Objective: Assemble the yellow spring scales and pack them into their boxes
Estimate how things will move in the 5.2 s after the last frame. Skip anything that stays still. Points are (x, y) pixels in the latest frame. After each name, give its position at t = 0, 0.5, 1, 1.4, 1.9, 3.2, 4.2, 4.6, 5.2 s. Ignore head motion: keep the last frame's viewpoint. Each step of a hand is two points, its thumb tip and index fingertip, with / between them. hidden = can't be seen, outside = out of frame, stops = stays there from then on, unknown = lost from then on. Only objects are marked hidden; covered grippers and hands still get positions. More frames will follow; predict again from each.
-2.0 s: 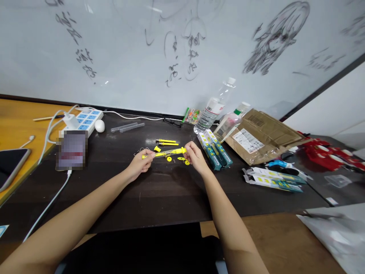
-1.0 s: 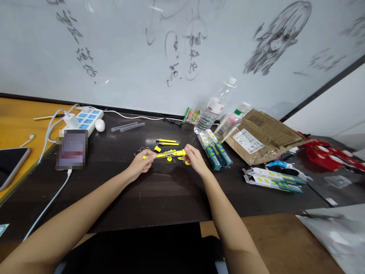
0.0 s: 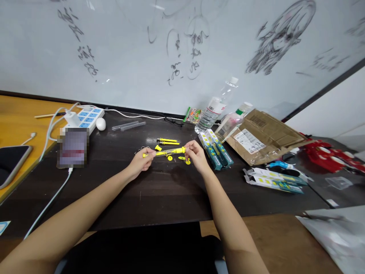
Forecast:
yellow spring scale: (165, 153) (165, 153) (165, 154) (166, 155) (166, 152) (167, 155) (171, 158) (173, 158) (172, 162)
left hand: (168, 149)/(165, 151) (168, 149)/(164, 151) (169, 150)/(166, 151) (171, 151)/(167, 152) (168, 148)/(165, 150) (171, 150)/(167, 151) (174, 161)/(173, 163) (176, 163)/(173, 164) (179, 169)/(177, 166)
right hand: (195, 145)/(196, 145) (194, 147)/(196, 145) (193, 144)/(196, 151) (196, 141)/(198, 155) (194, 146)/(196, 144) (198, 141)/(195, 150) (196, 144)/(194, 143) stops

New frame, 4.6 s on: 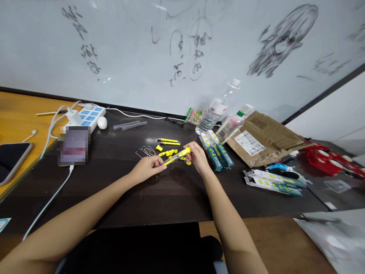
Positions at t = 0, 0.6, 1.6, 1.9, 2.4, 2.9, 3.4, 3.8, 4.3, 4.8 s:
yellow spring scale: (174, 158) (174, 161) (161, 163) stops
left hand: (177, 163)/(174, 163) (180, 169)/(178, 166) (177, 159)/(183, 145) (178, 161)/(184, 147) (178, 161)/(185, 147) (177, 162)/(184, 147) stops
right hand: (200, 141)/(196, 145) (197, 143)/(194, 143) (187, 147)/(184, 146) (188, 149)/(185, 146) (188, 149)/(186, 148) (186, 151)/(184, 149) (186, 149)/(186, 148) (186, 150)/(183, 148) (184, 150)/(185, 146) (182, 153)/(182, 149)

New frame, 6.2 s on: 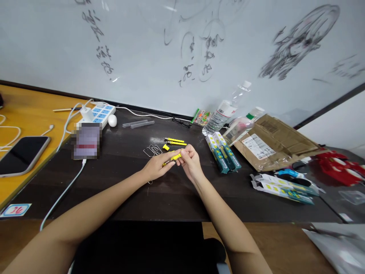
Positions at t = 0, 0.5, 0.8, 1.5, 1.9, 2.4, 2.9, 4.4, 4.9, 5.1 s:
yellow spring scale: (165, 164) (155, 153) (147, 150) (146, 151) (146, 150) (155, 159) (150, 155) (156, 170) (156, 174) (157, 175)
metal wire ring handle: (157, 149) (157, 149) (157, 149) (155, 149) (159, 151) (168, 158) (165, 159) (169, 158) (171, 156) (172, 155)
left hand: (184, 159)/(191, 147) (172, 144)/(171, 132) (163, 137)/(160, 127) (162, 138)/(159, 127) (163, 137)/(159, 127) (176, 152)/(174, 141) (167, 141)/(166, 136) (179, 156)/(180, 152) (182, 155)/(177, 155) (182, 155)/(177, 155)
right hand: (192, 147)/(196, 150) (186, 147)/(190, 150) (175, 154)/(176, 155) (170, 143)/(170, 144) (176, 144)/(176, 144) (183, 151)/(183, 152) (180, 154)/(180, 156) (184, 153)/(183, 155) (181, 156)/(180, 158) (180, 157)/(179, 158)

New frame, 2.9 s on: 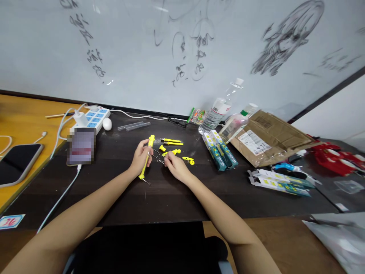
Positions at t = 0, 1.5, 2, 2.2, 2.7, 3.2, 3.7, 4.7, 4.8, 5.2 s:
yellow spring scale: (147, 158) (154, 172) (153, 177) (154, 177) (155, 175) (154, 175) (152, 173) stops
metal wire ring handle: (161, 161) (166, 160) (167, 158) (167, 157) (169, 155) (171, 155) (172, 154) (171, 154) (172, 154) (173, 152)
left hand: (163, 143)/(162, 138) (176, 158)/(176, 154) (178, 156)/(173, 156) (179, 156)/(174, 156) (177, 152)/(173, 155) (178, 151)/(173, 156) (177, 151)/(175, 158) (177, 152)/(175, 159) (176, 152)/(174, 159) (175, 152)/(174, 162)

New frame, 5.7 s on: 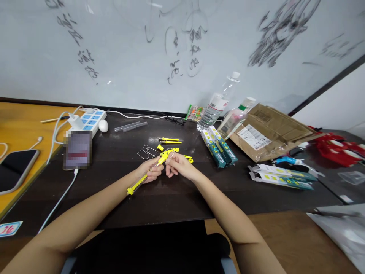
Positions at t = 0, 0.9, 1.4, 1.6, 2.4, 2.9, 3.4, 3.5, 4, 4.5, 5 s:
yellow spring scale: (148, 174) (154, 174) (156, 173) (155, 173) (154, 174) (153, 175) (153, 174) (154, 172) (156, 166) (164, 162) (183, 150)
metal wire ring handle: (170, 155) (170, 155) (171, 154) (171, 154) (172, 153) (174, 156) (175, 155) (170, 149) (166, 143) (178, 141) (197, 129)
left hand: (172, 152)/(167, 163) (175, 157)/(177, 153) (178, 159)/(178, 149) (176, 157)/(180, 149) (175, 154)/(181, 151) (176, 155)/(177, 169) (175, 154)/(183, 161) (174, 153)/(179, 152) (173, 150)/(172, 148) (178, 155)/(174, 151) (184, 170)/(185, 160)
right hand: (176, 156)/(179, 159) (179, 150)/(179, 151) (179, 157)/(178, 151) (181, 156)/(177, 151) (182, 151)/(175, 149) (181, 154)/(177, 151) (183, 154)/(178, 149) (183, 151)/(178, 144) (183, 149)/(183, 151) (183, 147)/(179, 145) (202, 135)/(198, 134)

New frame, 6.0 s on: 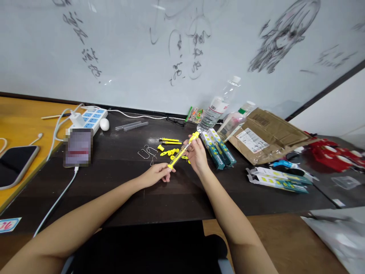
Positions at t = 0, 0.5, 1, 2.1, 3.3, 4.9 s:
yellow spring scale: (184, 151) (182, 151) (182, 150) (188, 150) (193, 155) (164, 154)
left hand: (184, 164)/(186, 168) (181, 159)/(184, 168) (181, 159)/(180, 166) (186, 183)/(190, 184) (188, 197)/(194, 200) (175, 157)/(176, 158)
right hand: (202, 137)/(200, 134) (196, 140)/(194, 138) (197, 141)/(195, 139) (204, 136)/(198, 133) (211, 132)/(208, 134) (200, 159)/(196, 148)

